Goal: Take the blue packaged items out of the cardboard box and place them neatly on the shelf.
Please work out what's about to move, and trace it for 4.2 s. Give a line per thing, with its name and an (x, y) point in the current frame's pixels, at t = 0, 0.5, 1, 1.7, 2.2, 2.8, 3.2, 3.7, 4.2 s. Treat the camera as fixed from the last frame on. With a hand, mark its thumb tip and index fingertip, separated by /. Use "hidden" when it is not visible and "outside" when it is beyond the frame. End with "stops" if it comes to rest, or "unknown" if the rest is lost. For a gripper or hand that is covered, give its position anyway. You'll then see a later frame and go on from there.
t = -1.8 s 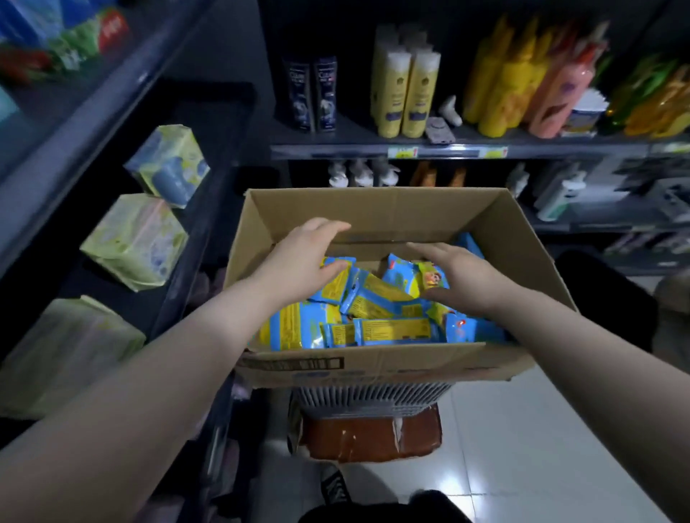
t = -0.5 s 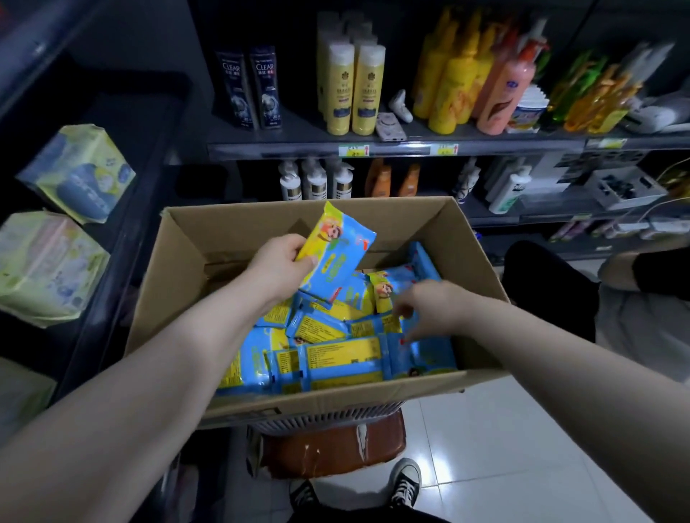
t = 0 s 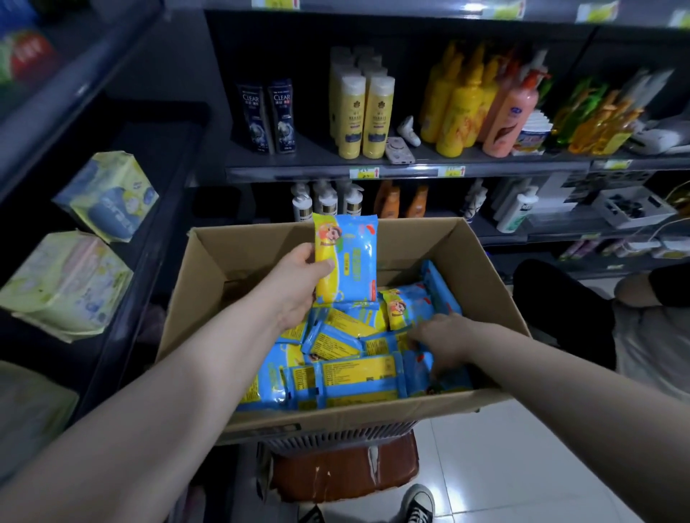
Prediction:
blue and yellow wipes packet: (346, 259) (309, 249) (286, 287) outside hidden hidden hidden hidden hidden
blue and yellow wipes packet: (440, 364) (419, 302) (377, 326) hidden hidden hidden hidden hidden hidden
left hand: (334, 261)/(340, 254) (293, 248)/(296, 240) (269, 302)/(308, 295) unknown
right hand: (430, 380)/(414, 346) (420, 281)/(425, 280) (347, 270)/(337, 231) outside unknown

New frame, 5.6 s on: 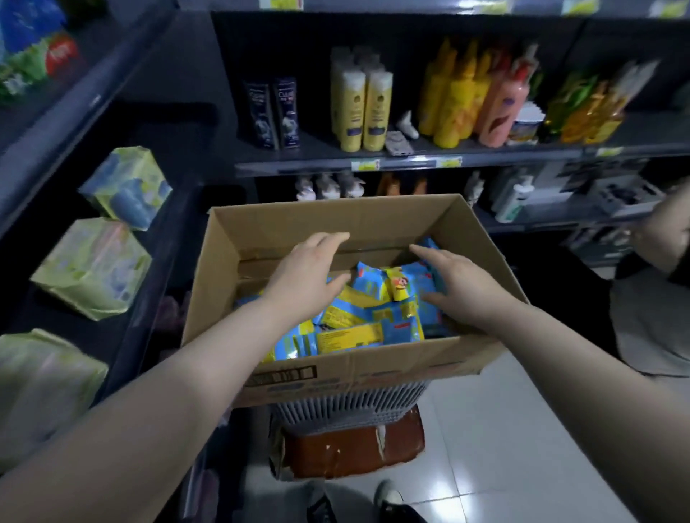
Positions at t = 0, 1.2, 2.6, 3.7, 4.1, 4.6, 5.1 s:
blue and yellow wipes packet: (390, 284) (354, 264) (319, 245) outside hidden hidden hidden
blue and yellow wipes packet: hidden hidden (360, 253) outside hidden hidden hidden
left hand: (348, 272)/(345, 230) (334, 258)/(312, 246) (325, 212)/(330, 223) outside unknown
right hand: (422, 296)/(412, 245) (387, 254)/(377, 253) (373, 234)/(373, 224) outside/(215, 477) unknown

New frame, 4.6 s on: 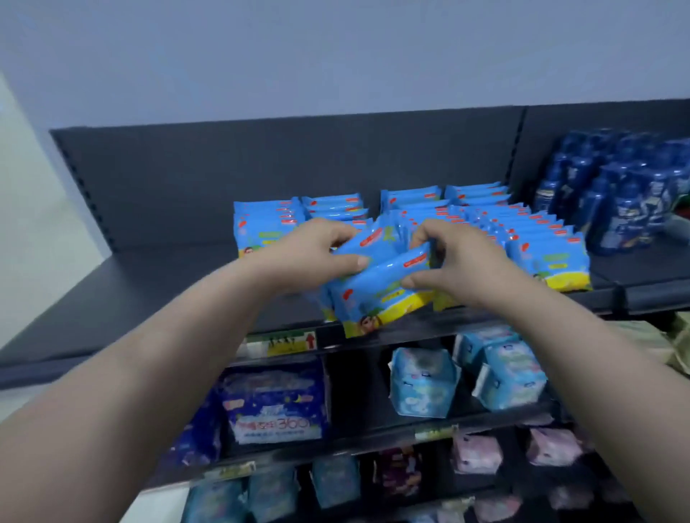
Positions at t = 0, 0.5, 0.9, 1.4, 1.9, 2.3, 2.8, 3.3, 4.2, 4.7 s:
blue and yellow wipes packet: (361, 250) (272, 281) (280, 272) (256, 276) stops
blue and yellow wipes packet: (383, 291) (343, 272) (340, 259) (345, 280) stops
left hand: (368, 263)/(356, 265) (275, 270)/(283, 239) (279, 267)/(286, 237) (316, 261)/(323, 225) (571, 321)/(564, 277) outside outside outside outside outside
right hand: (403, 285)/(421, 258) (352, 264)/(362, 249) (355, 253)/(362, 231) (362, 258)/(366, 227) (631, 350)/(638, 301) outside outside outside outside outside

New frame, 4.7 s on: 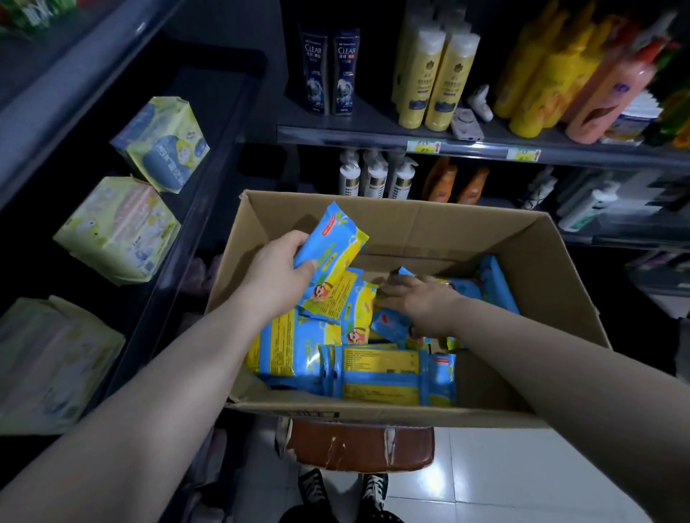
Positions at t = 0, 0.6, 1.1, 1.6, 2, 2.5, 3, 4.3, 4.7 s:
blue and yellow wipes packet: (329, 254) (342, 269) (264, 292) hidden hidden hidden hidden hidden hidden
blue and yellow wipes packet: (397, 318) (385, 286) (346, 303) outside hidden hidden hidden hidden hidden
left hand: (313, 257)/(318, 247) (344, 261)/(353, 251) (277, 285)/(278, 270) outside unknown
right hand: (412, 325)/(374, 295) (384, 274)/(387, 257) (369, 276)/(375, 258) outside unknown

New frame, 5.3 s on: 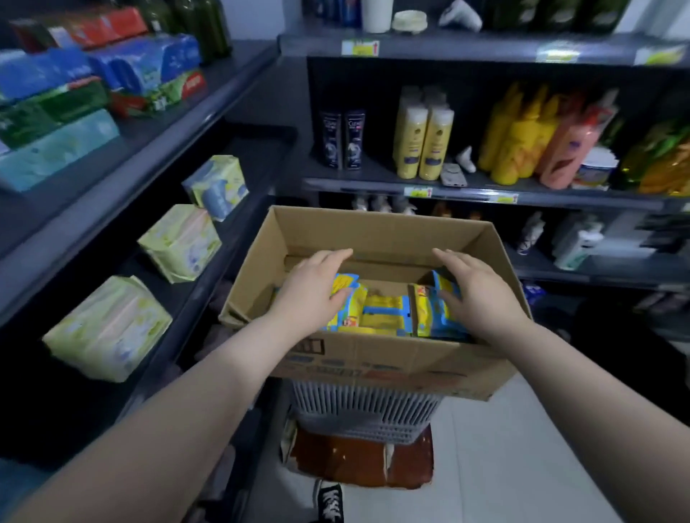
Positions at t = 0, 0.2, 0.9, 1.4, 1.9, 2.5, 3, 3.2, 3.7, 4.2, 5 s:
blue and yellow wipes packet: (427, 313) (427, 313) (444, 312) (399, 290) (351, 259) (348, 246) (274, 252) (218, 306) outside hidden hidden
blue and yellow wipes packet: (447, 302) (447, 302) (447, 302) (447, 302) (420, 309) (414, 266) (372, 250) (336, 288) (66, 456) hidden hidden
left hand: (347, 287)/(348, 248) (368, 271)/(375, 239) (450, 288)/(450, 290) (397, 265)/(400, 267) (343, 237)/(348, 236) (340, 228)/(344, 226) (266, 235)/(266, 232) (192, 303)/(200, 301) outside unknown
right hand: (439, 290)/(437, 246) (440, 287)/(436, 245) (460, 284)/(455, 275) (423, 268)/(425, 254) (423, 324)/(421, 283) (415, 262)/(420, 255) (376, 243)/(372, 240) (340, 274)/(338, 274) (72, 430)/(55, 437) unknown

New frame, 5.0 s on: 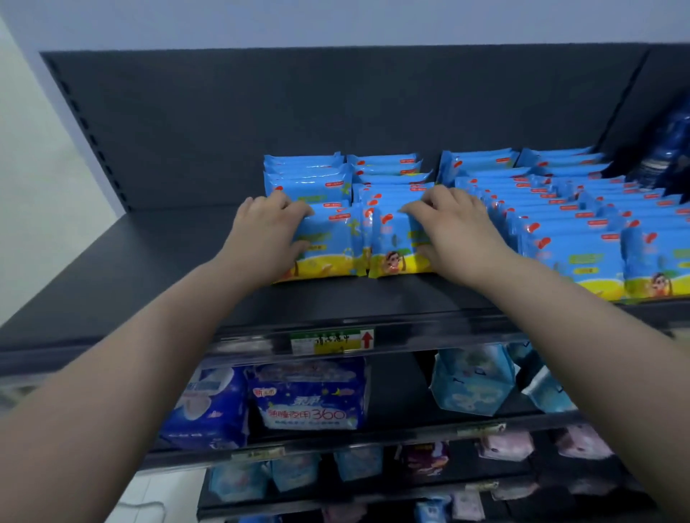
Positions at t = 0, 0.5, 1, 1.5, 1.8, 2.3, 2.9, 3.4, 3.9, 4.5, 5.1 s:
blue and yellow wipes packet: (321, 246) (276, 268) (276, 268) hidden hidden hidden hidden hidden hidden hidden hidden
blue and yellow wipes packet: (408, 244) (416, 275) (416, 275) hidden hidden hidden hidden hidden hidden hidden hidden
left hand: (307, 243)/(305, 208) (376, 262)/(375, 209) outside/(684, 288) outside outside outside outside outside outside outside outside
right hand: (425, 241)/(404, 203) (436, 270)/(435, 216) outside outside outside outside outside outside outside outside outside

